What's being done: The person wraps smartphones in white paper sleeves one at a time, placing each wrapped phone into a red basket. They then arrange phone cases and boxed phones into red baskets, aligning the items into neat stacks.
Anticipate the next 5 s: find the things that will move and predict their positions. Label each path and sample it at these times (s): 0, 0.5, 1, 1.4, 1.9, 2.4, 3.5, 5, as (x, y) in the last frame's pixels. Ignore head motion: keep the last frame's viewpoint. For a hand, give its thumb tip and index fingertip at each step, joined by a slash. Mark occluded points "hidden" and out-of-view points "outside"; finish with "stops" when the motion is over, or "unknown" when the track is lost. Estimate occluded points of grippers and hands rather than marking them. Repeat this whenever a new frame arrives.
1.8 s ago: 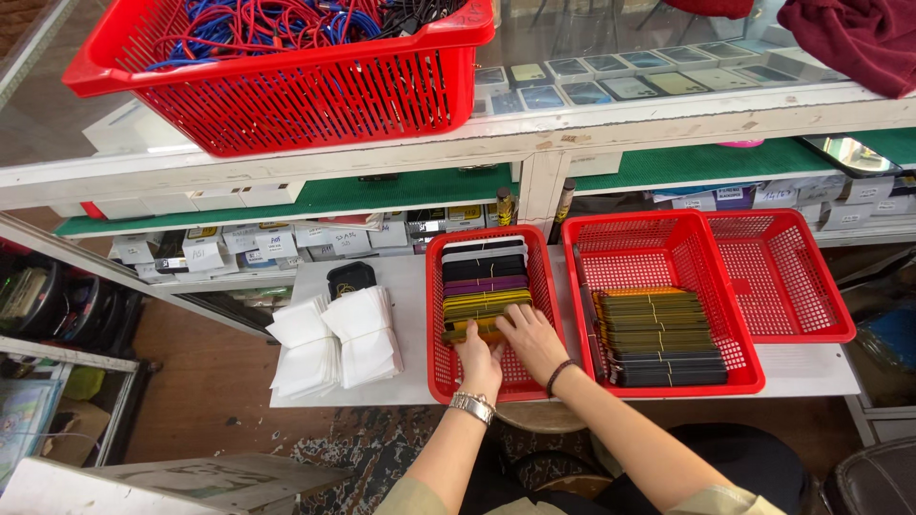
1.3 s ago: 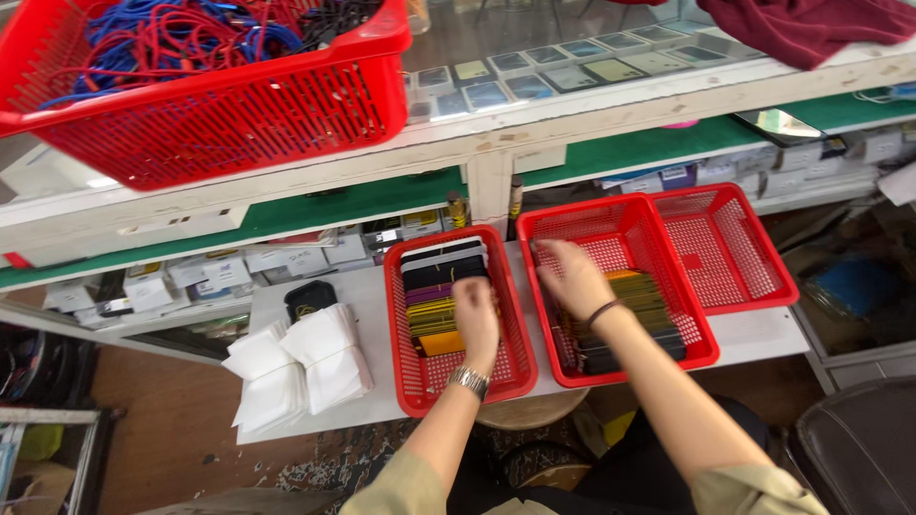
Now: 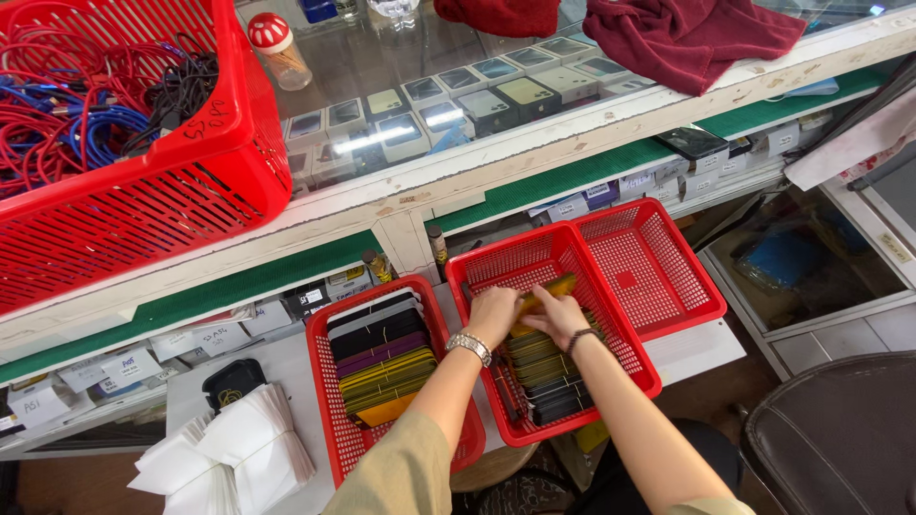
banded bundle of yellow and black phone panels: (547, 293) (509, 279) (399, 388) (402, 401) (396, 413) stops
banded bundle of yellow and black phone panels: hidden (541, 324) (541, 324) (541, 324) (541, 324) (544, 318) (463, 321) (407, 415)
banded bundle of yellow and black phone panels: hidden hidden hidden hidden hidden hidden (566, 318) (548, 324)
left hand: (519, 302)/(519, 306) (485, 264)/(495, 259) (379, 402)/(387, 395) (378, 393)/(394, 371) (524, 315)/(523, 301) (530, 326)/(529, 320) (440, 308)/(455, 297) (536, 331)/(533, 328)
right hand: (537, 284)/(530, 293) (529, 276)/(521, 260) (431, 379)/(408, 353) (428, 399)/(379, 388) (545, 299)/(534, 278) (557, 306)/(550, 292) (462, 307)/(466, 266) (564, 323)/(552, 309)

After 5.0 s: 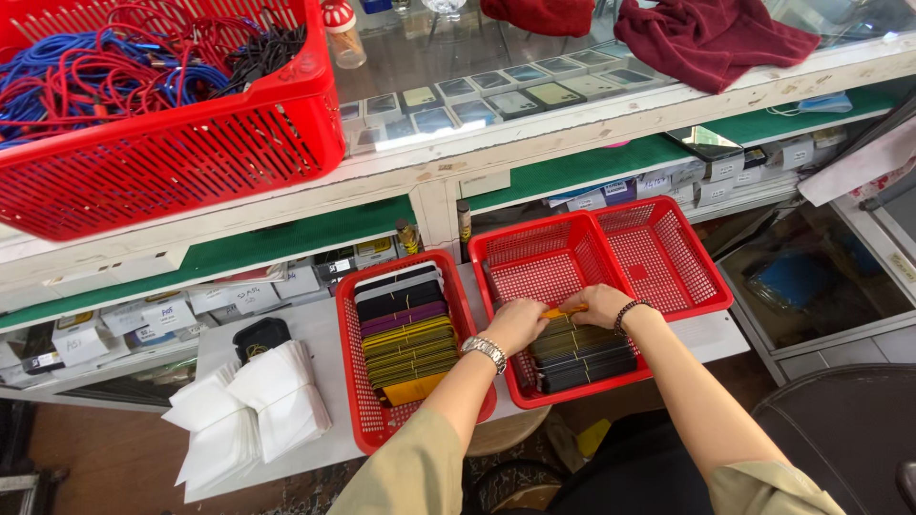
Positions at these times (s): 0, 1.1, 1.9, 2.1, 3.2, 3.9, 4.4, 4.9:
banded bundle of yellow and black phone panels: (560, 310) (534, 270) (414, 403) (421, 398) (421, 398) (421, 398) (421, 398) hidden
banded bundle of yellow and black phone panels: hidden (578, 317) (578, 317) (578, 317) (553, 323) (567, 284) (470, 301) (419, 404)
left hand: (546, 322)/(543, 319) (543, 340)/(533, 312) (425, 410)/(407, 325) (420, 409)/(403, 328) (546, 330)/(546, 324) (547, 314)/(547, 309) (439, 284)/(464, 285) (410, 383)/(409, 327)
right hand: (573, 318)/(562, 305) (539, 280)/(541, 268) (453, 381)/(421, 352) (468, 367)/(417, 340) (571, 319)/(565, 314) (557, 289)/(555, 291) (463, 291)/(467, 276) (433, 400)/(416, 388)

